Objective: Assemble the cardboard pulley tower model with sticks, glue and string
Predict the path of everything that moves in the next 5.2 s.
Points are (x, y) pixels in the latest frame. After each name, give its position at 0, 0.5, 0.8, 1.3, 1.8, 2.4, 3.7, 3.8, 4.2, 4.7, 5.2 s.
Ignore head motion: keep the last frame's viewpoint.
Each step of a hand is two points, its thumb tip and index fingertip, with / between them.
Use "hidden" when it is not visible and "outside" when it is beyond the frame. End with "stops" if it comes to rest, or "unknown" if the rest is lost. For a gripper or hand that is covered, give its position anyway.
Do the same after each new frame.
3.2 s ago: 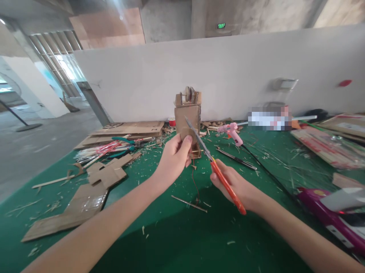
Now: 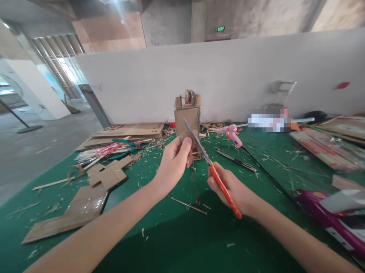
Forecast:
left hand: (192, 136)/(191, 150) (194, 138)/(191, 149) (195, 139)/(190, 151) (191, 142)/(186, 152) (192, 137)/(189, 152) (191, 140)/(183, 153) (195, 144)/(187, 153) (195, 144)/(187, 152) (193, 143)/(193, 151) (193, 144)/(185, 155) (193, 145)/(186, 153)
right hand: (204, 177)/(213, 180) (207, 175)/(216, 182) (208, 176)/(217, 183) (211, 182)/(214, 184) (204, 177)/(214, 182) (207, 177)/(217, 184) unknown

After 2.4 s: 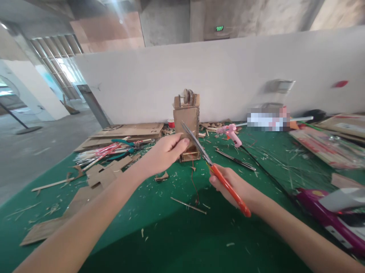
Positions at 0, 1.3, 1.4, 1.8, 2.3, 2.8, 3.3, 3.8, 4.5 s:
orange and yellow scissors: (213, 167) hidden hidden (215, 165) (213, 166) (215, 162) (229, 153) (230, 151) (231, 150)
left hand: (190, 140)/(182, 153) (195, 144)/(187, 153) (194, 143)/(186, 152) (192, 143)/(192, 151) (193, 144)/(184, 155) (192, 144)/(185, 152) (191, 145)/(194, 148) (187, 143)/(191, 145) (182, 169)/(186, 170)

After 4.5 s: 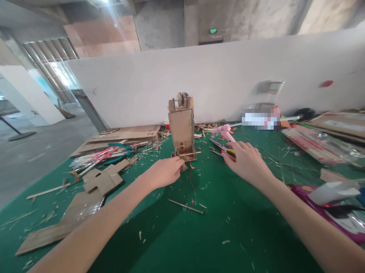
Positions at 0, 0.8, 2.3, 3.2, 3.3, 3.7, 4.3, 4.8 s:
orange and yellow scissors: (226, 150) (236, 157) stops
cardboard pulley tower: (182, 128) (182, 128) (182, 128) (187, 130) (187, 130) (190, 130) (195, 128) (193, 127)
left hand: (179, 170)/(183, 172) (179, 174)/(183, 178) (172, 164)/(176, 165) (192, 168)/(195, 158) (192, 168)/(195, 158) (194, 169)/(195, 157) (190, 169)/(195, 155) (186, 162)/(194, 155)
right hand: (225, 152)/(228, 147) (200, 171)/(198, 170) (214, 165)/(212, 168) (204, 163)/(198, 160) (204, 163)/(198, 160) (200, 164)/(196, 162) (199, 166)/(193, 164) (198, 164)/(195, 161)

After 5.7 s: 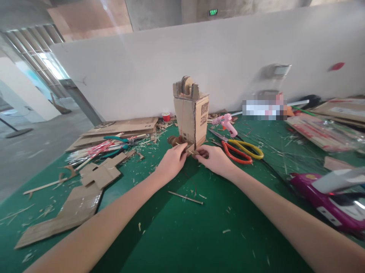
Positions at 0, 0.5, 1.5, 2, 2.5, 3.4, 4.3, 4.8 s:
cardboard pulley tower: (191, 116) (190, 117) (189, 116) (189, 115) (188, 115) (188, 115) (182, 118) (181, 122)
left hand: (186, 153)/(189, 144) (189, 153)/(193, 147) (191, 153)/(193, 149) (190, 153)/(193, 150) (190, 154)/(193, 150) (189, 154)/(193, 150) (194, 158)/(197, 154) (168, 139)/(163, 127)

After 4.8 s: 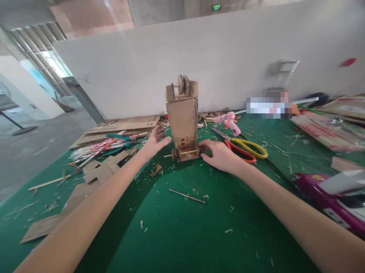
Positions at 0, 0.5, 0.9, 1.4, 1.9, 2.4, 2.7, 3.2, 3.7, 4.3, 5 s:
small cardboard disc: (200, 151) (200, 151) (198, 153) (197, 153) (198, 151) (196, 151) (195, 150) (192, 148) stops
cardboard pulley tower: (183, 120) (183, 120) (179, 122) (177, 123) (178, 122) (175, 122) (175, 121) (169, 122) (163, 123) (161, 123) (160, 122)
pink hot glue gun: (229, 121) (229, 121) (229, 121) (227, 120) (225, 120) (217, 121) (215, 137) (214, 160) (209, 165) (206, 165) (206, 167)
left hand: (170, 137)/(165, 126) (180, 142)/(173, 123) (179, 141)/(176, 127) (177, 142)/(175, 129) (178, 142)/(172, 128) (175, 142)/(168, 129) (174, 142)/(166, 130) (171, 144)/(161, 133) (169, 146)/(157, 135) stops
right hand: (203, 154)/(198, 146) (204, 154)/(197, 146) (215, 142)/(213, 134) (229, 122)/(230, 125) (223, 125)/(218, 121) (220, 128)/(219, 124) (210, 146)/(218, 155) (213, 165)/(220, 170) (214, 171)/(216, 171) (212, 172)/(216, 171) (212, 173)/(216, 171)

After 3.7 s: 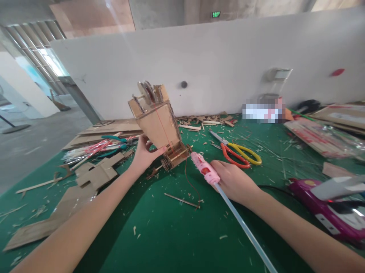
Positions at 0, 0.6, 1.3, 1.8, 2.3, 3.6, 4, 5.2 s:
cardboard pulley tower: (160, 126) (158, 126) (157, 124) (154, 124) (152, 123) (164, 124) stops
pink hot glue gun: (205, 169) (202, 169) (202, 171) (202, 171) (201, 170) (215, 163) (221, 157) (208, 170)
left hand: (165, 149)/(154, 137) (166, 150)/(154, 136) (164, 149)/(155, 138) (162, 145)/(155, 138) (161, 144)/(157, 137) (166, 146)/(158, 135) (153, 144)/(146, 135) (165, 166)/(164, 160)
right hand: (210, 175)/(212, 175) (208, 176)/(212, 175) (208, 177)/(212, 175) (210, 176)/(212, 175) (205, 173)/(212, 174) (213, 171)/(214, 171) (212, 163)/(219, 169) (210, 176)/(217, 179)

